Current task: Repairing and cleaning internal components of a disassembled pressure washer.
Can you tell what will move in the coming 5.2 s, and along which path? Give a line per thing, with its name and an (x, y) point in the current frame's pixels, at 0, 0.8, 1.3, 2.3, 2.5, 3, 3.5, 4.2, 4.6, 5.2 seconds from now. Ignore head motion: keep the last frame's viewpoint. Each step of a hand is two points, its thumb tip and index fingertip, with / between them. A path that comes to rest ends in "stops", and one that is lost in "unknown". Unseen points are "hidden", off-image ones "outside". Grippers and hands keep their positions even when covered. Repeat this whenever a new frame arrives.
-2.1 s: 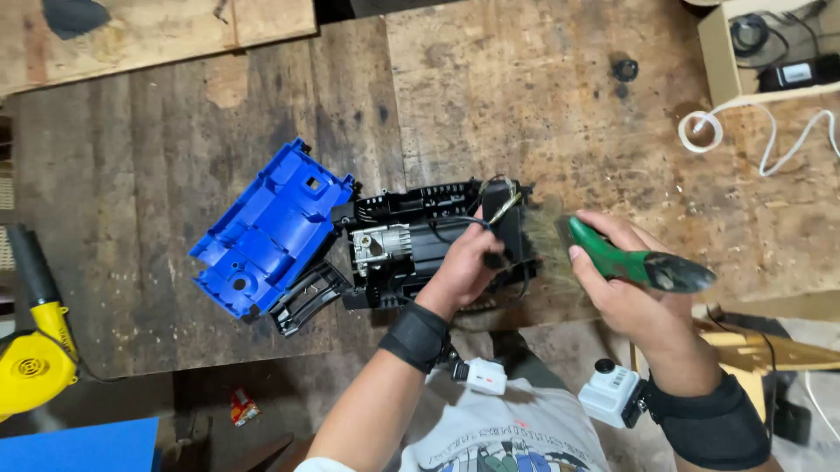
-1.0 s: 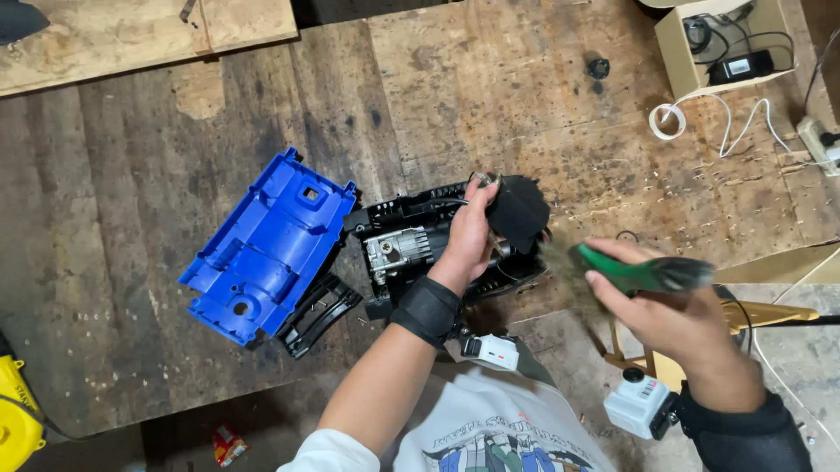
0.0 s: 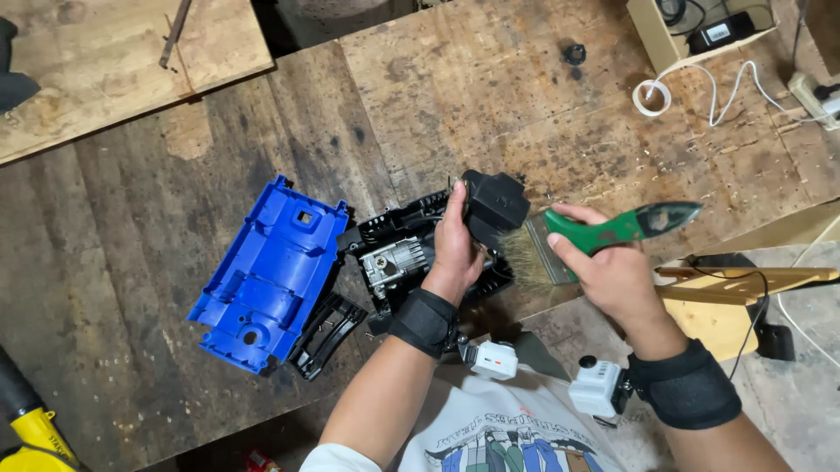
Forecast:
green-handled paint brush: (593, 236) (664, 215) (665, 243) (616, 190) (575, 204) (541, 210) (603, 148) (605, 143) (604, 194) (630, 157)
black switch box with wires: (496, 206) (511, 229) (505, 227) (518, 250) (533, 255) (532, 252) (507, 223) (515, 221) (487, 209) (505, 236)
left hand: (456, 184)/(483, 181) (481, 196)/(499, 194) (476, 199)/(492, 192) (516, 263)/(507, 228) (533, 259)/(518, 225) (534, 259)/(486, 219) (495, 208)/(488, 202) (509, 198)/(485, 192) (467, 207)/(462, 200) (483, 219)/(485, 204)
right hand: (551, 238)/(553, 210) (622, 200)/(635, 171) (617, 243)/(627, 214) (590, 205)/(585, 185) (561, 218)/(556, 193) (552, 212)/(545, 199) (577, 168)/(568, 137) (571, 161)/(559, 127) (588, 213)/(566, 187) (578, 181)/(572, 152)

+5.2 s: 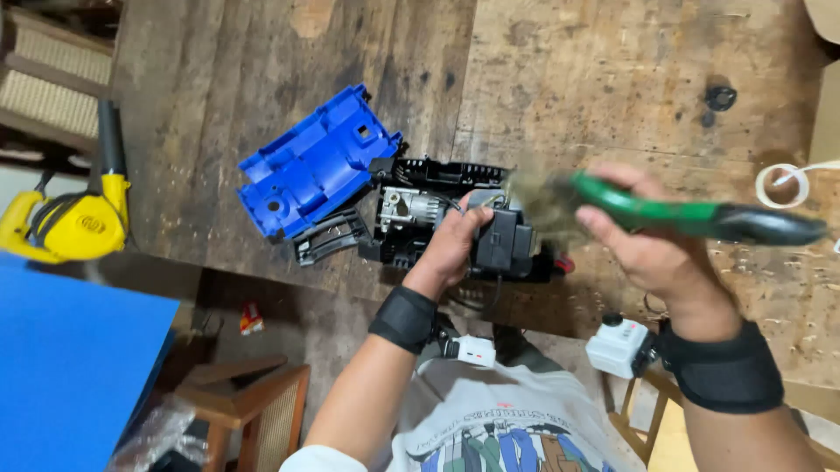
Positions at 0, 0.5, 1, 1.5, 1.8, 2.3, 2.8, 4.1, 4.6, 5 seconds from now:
green-handled paint brush: (646, 214) (554, 264) (568, 253) (539, 227) (565, 245) (593, 235) (549, 249) (616, 255) (599, 265) (522, 245)
black switch box with wires: (503, 240) (496, 253) (495, 254) (499, 253) (499, 252) (491, 239) (501, 225) (502, 223) (508, 237) (510, 255)
left hand: (488, 213)/(500, 201) (502, 242)/(501, 227) (496, 251)/(505, 229) (496, 263)/(501, 230) (500, 251)/(504, 218) (490, 237)/(492, 213) (485, 212)/(498, 180) (482, 182)/(501, 190) (505, 265)/(515, 219) (500, 275)/(512, 227)
right hand: (581, 213)/(589, 181) (540, 268)/(536, 237) (556, 265)/(558, 232) (546, 245)/(535, 209) (539, 249)/(541, 226) (568, 248)/(577, 233) (525, 249)/(533, 214) (568, 243)/(592, 205) (566, 265)/(569, 237) (517, 257)/(508, 221)

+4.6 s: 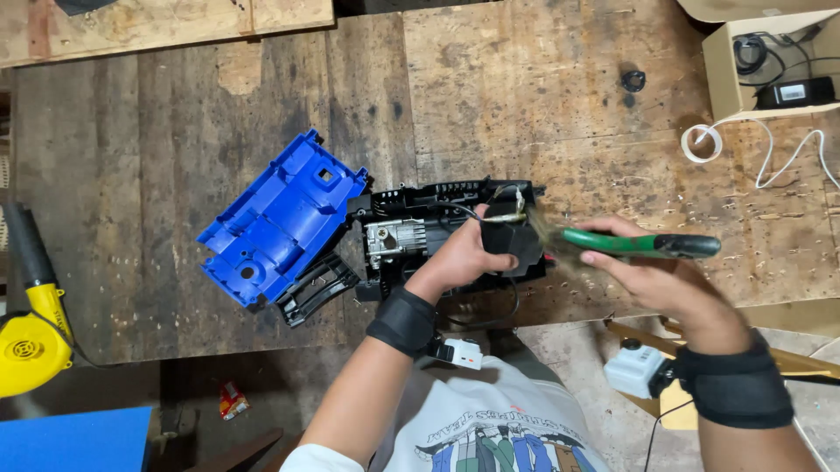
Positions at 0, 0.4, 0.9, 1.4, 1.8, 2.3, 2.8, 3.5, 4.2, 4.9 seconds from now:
green-handled paint brush: (612, 244) (553, 240) (591, 238) (595, 239) (613, 240) (597, 230) (595, 241) (611, 237) (594, 261) (592, 258)
black switch box with wires: (512, 237) (514, 253) (505, 233) (503, 232) (497, 220) (503, 237) (510, 243) (517, 229) (510, 225) (500, 222)
left hand: (517, 263)/(514, 219) (511, 274)/(508, 227) (504, 259)/(505, 217) (502, 247)/(502, 214) (500, 230)/(493, 198) (496, 231)/(494, 199) (518, 263)/(509, 207) (493, 236)/(493, 212) (489, 230)/(486, 199) (481, 230)/(479, 192)
right hand: (583, 250)/(576, 224) (549, 252)/(535, 220) (567, 246)/(569, 218) (565, 243)/(568, 213) (570, 238)/(581, 197) (564, 230)/(567, 191) (570, 242)/(568, 212) (579, 243)/(587, 213) (566, 276)/(562, 247) (563, 270)/(562, 237)

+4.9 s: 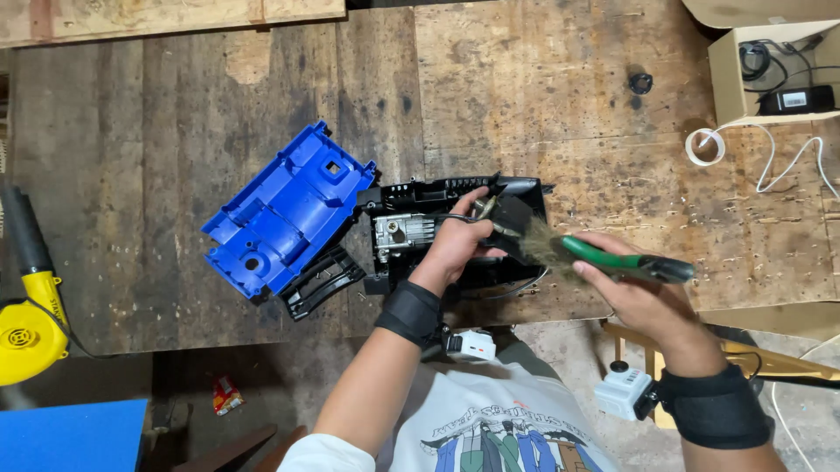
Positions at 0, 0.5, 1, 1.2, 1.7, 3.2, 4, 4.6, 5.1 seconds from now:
green-handled paint brush: (604, 257) (609, 247) (597, 250) (613, 248) (622, 270) (582, 262) (575, 257) (586, 243) (599, 213)
black switch box with wires: (509, 220) (518, 240) (508, 238) (511, 234) (516, 226) (506, 220) (502, 244) (505, 241) (516, 233)
left hand: (490, 228)/(488, 190) (506, 230)/(490, 227) (482, 211)/(490, 208) (471, 203)/(490, 207) (450, 197)/(496, 210) (440, 200)/(476, 197) (482, 223)/(491, 217) (485, 222)/(486, 212) (491, 237)/(463, 215)
right hand: (575, 269)/(574, 236) (581, 241)/(588, 215) (568, 256)/(573, 229) (576, 248)/(581, 218) (605, 268)/(603, 238) (574, 279)/(568, 251) (554, 258)/(552, 229) (578, 252)/(568, 226) (578, 226)/(573, 207)

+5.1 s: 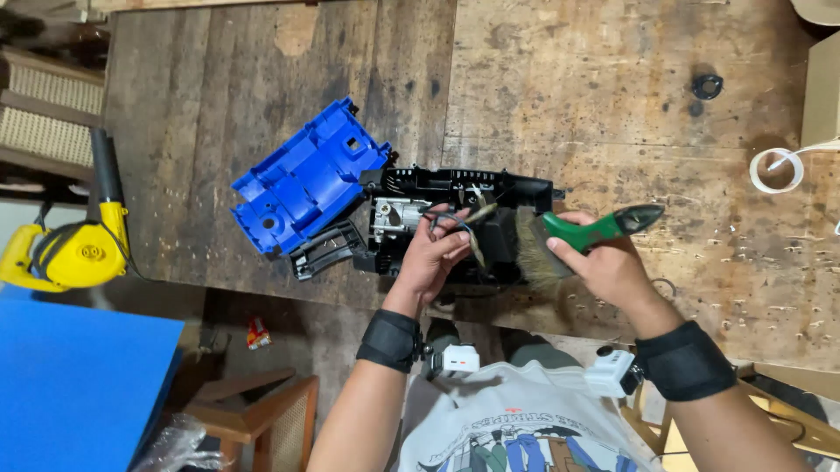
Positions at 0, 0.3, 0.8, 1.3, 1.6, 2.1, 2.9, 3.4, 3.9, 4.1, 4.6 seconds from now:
green-handled paint brush: (581, 235) (563, 232) (603, 215) (589, 228) (612, 231) (565, 262) (525, 288) (565, 291) (538, 279) (523, 277) (537, 282)
black switch box with wires: (495, 237) (488, 235) (491, 242) (494, 246) (476, 233) (467, 227) (492, 215) (479, 193) (488, 194) (477, 179) (468, 190)
left hand: (461, 235)/(448, 207) (494, 237)/(469, 212) (507, 259)/(490, 221) (507, 259)/(492, 222) (472, 246)/(468, 210) (462, 220)/(467, 205) (478, 186)/(504, 202) (457, 180)/(480, 178) (478, 202)/(481, 180) (457, 177)/(467, 169) (461, 192)/(468, 178)
right hand: (551, 244)/(558, 222) (539, 246)/(538, 222) (564, 221)/(567, 197) (562, 233)/(556, 211) (580, 245)/(575, 221) (523, 262)/(535, 224) (484, 261)/(511, 223) (516, 270)/(549, 232) (499, 260)/(530, 225) (491, 276)/(509, 240) (505, 273)/(529, 238)

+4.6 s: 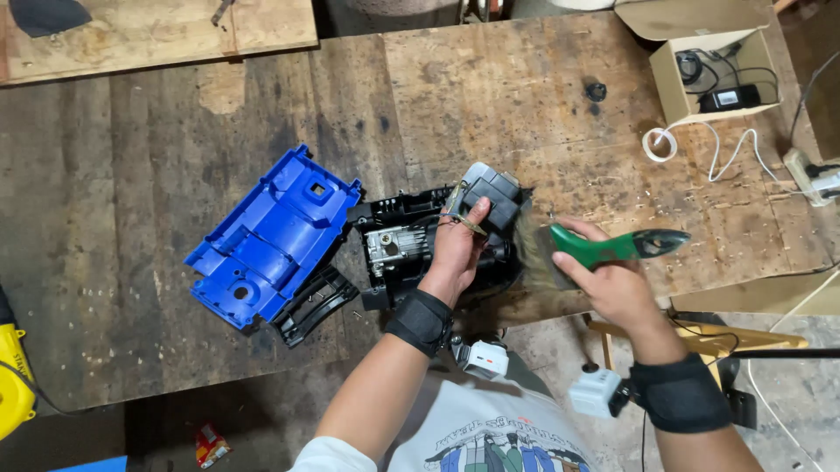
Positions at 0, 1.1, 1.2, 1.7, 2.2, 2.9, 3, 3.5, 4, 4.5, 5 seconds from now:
green-handled paint brush: (593, 250) (627, 242) (616, 247) (615, 260) (589, 275) (536, 269) (557, 268) (588, 249) (594, 249) (603, 248) (610, 267)
black switch box with wires: (487, 199) (502, 204) (497, 202) (493, 195) (500, 206) (503, 209) (501, 211) (514, 242) (513, 260) (509, 252) (508, 254)
left hand: (485, 200)/(480, 190) (498, 209)/(490, 194) (496, 207)/(487, 195) (489, 198)/(478, 193) (498, 204)/(477, 202) (477, 211)/(478, 212) (471, 213)/(474, 209) (493, 241)/(499, 225) (489, 250)/(499, 232) (482, 249)/(495, 227) (481, 236)/(493, 227)
right hand: (562, 253)/(569, 218) (591, 232)/(610, 208) (578, 238)/(593, 216) (582, 267)/(588, 253) (568, 280)/(567, 250) (527, 279)/(524, 252) (552, 281)/(552, 256) (567, 255)/(567, 226) (589, 261)/(580, 229) (581, 262)/(581, 235) (582, 273)/(590, 258)

